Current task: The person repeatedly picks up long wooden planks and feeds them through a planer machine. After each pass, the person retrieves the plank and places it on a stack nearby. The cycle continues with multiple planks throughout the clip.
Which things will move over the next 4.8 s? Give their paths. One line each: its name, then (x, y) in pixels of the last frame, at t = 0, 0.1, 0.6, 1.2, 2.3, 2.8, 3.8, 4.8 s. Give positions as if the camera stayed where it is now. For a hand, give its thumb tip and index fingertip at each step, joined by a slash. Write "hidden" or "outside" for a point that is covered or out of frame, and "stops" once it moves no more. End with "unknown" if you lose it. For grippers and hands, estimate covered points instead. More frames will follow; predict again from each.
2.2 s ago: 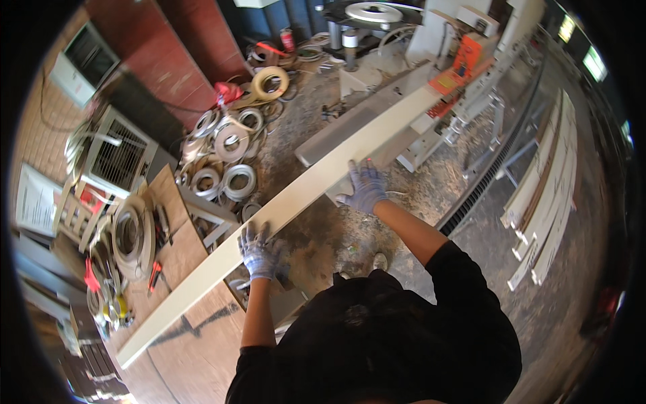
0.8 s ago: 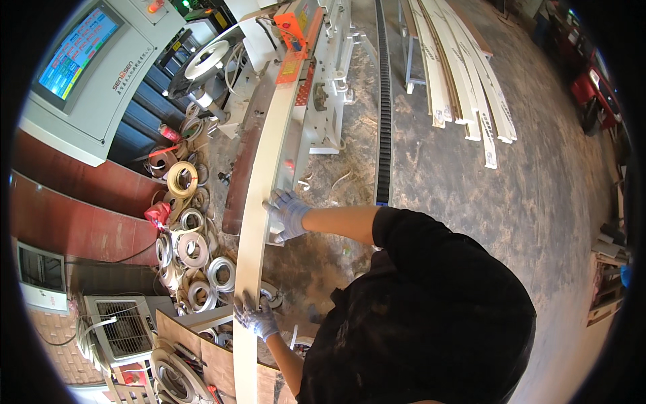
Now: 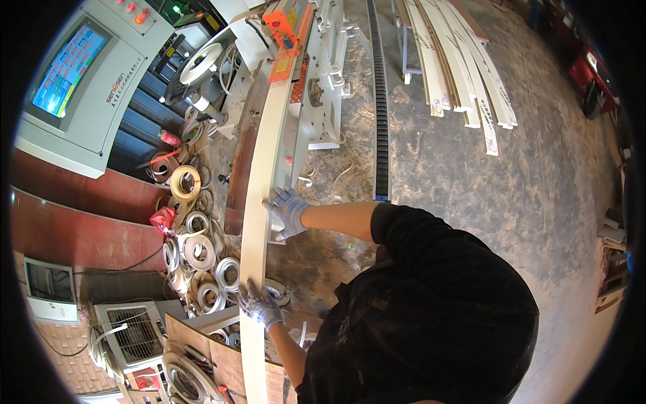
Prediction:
long cream wooden plank: (257, 207) (258, 204) (261, 195) (271, 157) (272, 141) (275, 118) (324, 58) (324, 58)
long cream wooden plank: (450, 48) (450, 48) (450, 48) (450, 48) (450, 48) outside (468, 6) (482, 118)
left hand: (264, 289)/(249, 280) (264, 288)/(249, 280) (265, 276)/(250, 265) (263, 252)/(249, 239) (265, 210)/(248, 208) (263, 209)/(249, 209) (354, 130)/(329, 127) (395, 338)/(383, 320)
right hand: (280, 238)/(267, 200) (280, 238)/(266, 201) (280, 235)/(267, 200) (378, 259)/(370, 249) (451, 173)/(449, 181) (460, 115)/(474, 109) (472, 130)/(474, 129) (423, 88)/(416, 96)

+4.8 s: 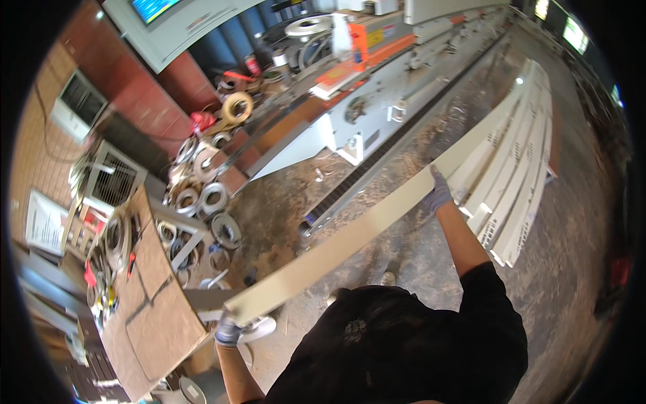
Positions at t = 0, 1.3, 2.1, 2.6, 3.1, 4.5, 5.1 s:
long cream wooden plank: (389, 210) (238, 298) (187, 242) (210, 214) (224, 204) (202, 219) (221, 179)
left hand: (230, 311)/(241, 298) (173, 329)/(182, 317) (203, 314)/(189, 312) (205, 315)/(194, 313) (202, 319)/(192, 318) (195, 234)/(182, 221) (195, 238)/(183, 227)
right hand: (431, 165)/(422, 168) (432, 180)/(425, 178) (197, 220)/(200, 228) (256, 186)/(261, 165) (258, 163)/(263, 140) (265, 151)/(282, 134) (260, 151)/(279, 130)

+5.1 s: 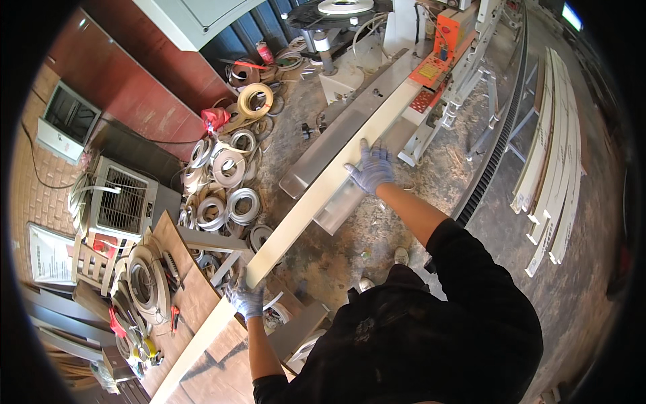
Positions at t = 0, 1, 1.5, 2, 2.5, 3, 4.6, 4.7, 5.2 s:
long cream wooden plank: (306, 210) (309, 204) (309, 203) (318, 194) (328, 183) (332, 178) (323, 183) (324, 182) (339, 167)
left hand: (266, 283)/(244, 270) (266, 279)/(243, 267) (266, 279)/(244, 267) (272, 272)/(252, 257) (298, 244)/(276, 232) (324, 217)/(312, 201) (302, 251)/(286, 232) unknown

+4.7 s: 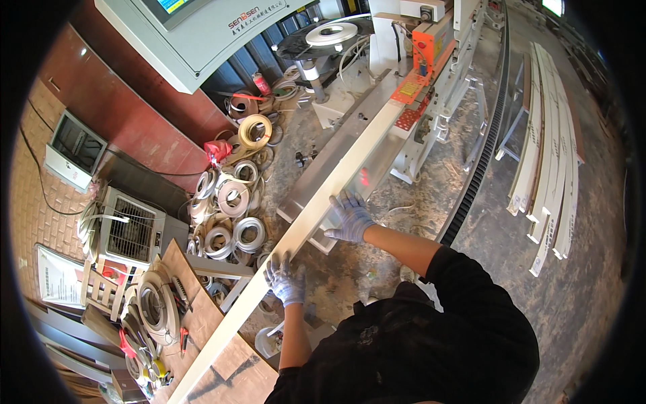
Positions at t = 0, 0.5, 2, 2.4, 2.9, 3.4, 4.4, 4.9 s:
long cream wooden plank: (318, 206) (331, 191) (343, 172) (338, 178) (351, 158) (344, 167) (356, 153) (365, 143)

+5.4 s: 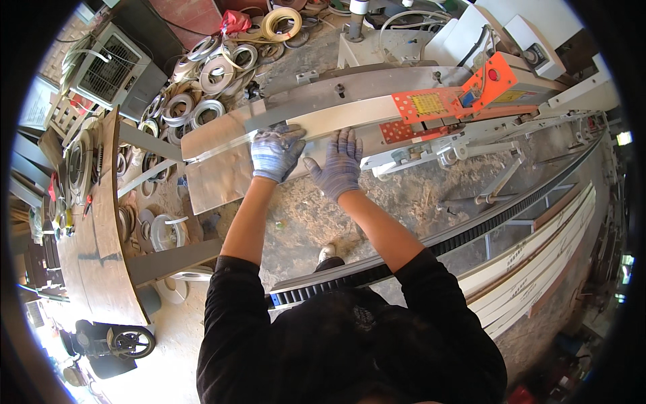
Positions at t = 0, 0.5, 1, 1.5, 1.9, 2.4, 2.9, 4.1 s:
long cream wooden plank: (338, 117) (368, 112) hidden hidden hidden hidden hidden hidden
long cream plank with printed text: (550, 268) (550, 268) (550, 268) (550, 268) (496, 313) (506, 313) (505, 312) (423, 349)
left hand: (302, 143)/(301, 135) (317, 152)/(309, 137) (297, 175)/(288, 156) (327, 193)/(315, 167) (390, 300)/(404, 289) (376, 326)/(385, 314) (357, 334)/(361, 320) (281, 337)/(296, 327)
right hand: (308, 159)/(339, 129) (333, 153)/(364, 124) (363, 151)/(389, 117) (420, 281)/(439, 269) (419, 343)/(431, 352) (407, 337)/(428, 343) (420, 333)/(437, 342) (332, 341)/(333, 330)

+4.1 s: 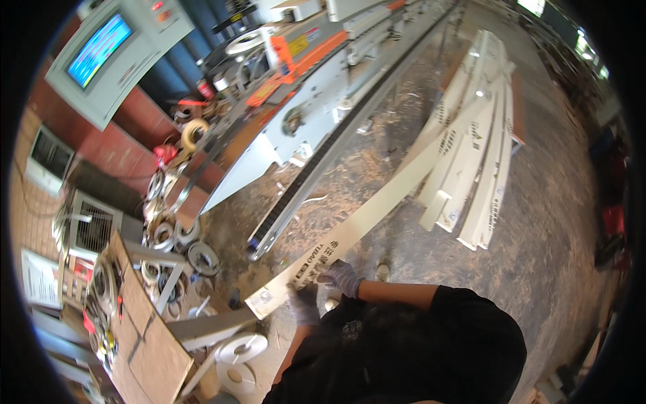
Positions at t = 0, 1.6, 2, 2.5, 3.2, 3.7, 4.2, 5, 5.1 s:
long cream plank with printed text: (389, 197) (199, 274) (149, 258) (152, 237) (159, 217) (166, 193) (168, 183) (192, 168) (190, 167)
left hand: (287, 287)/(299, 277) (185, 368)/(181, 356) (143, 327)/(139, 328) (165, 299)/(150, 284) (169, 286)/(156, 270) (170, 277)/(157, 262) (170, 278)/(156, 262) (190, 232)/(181, 219) (190, 232)/(183, 218)
right hand: (327, 262)/(326, 256) (341, 164)/(323, 164) (197, 237)/(194, 251) (196, 212)/(206, 196) (208, 197)/(217, 171) (210, 188)/(220, 164) (212, 188)/(219, 164) (218, 177)/(230, 155) (211, 190)/(221, 166)

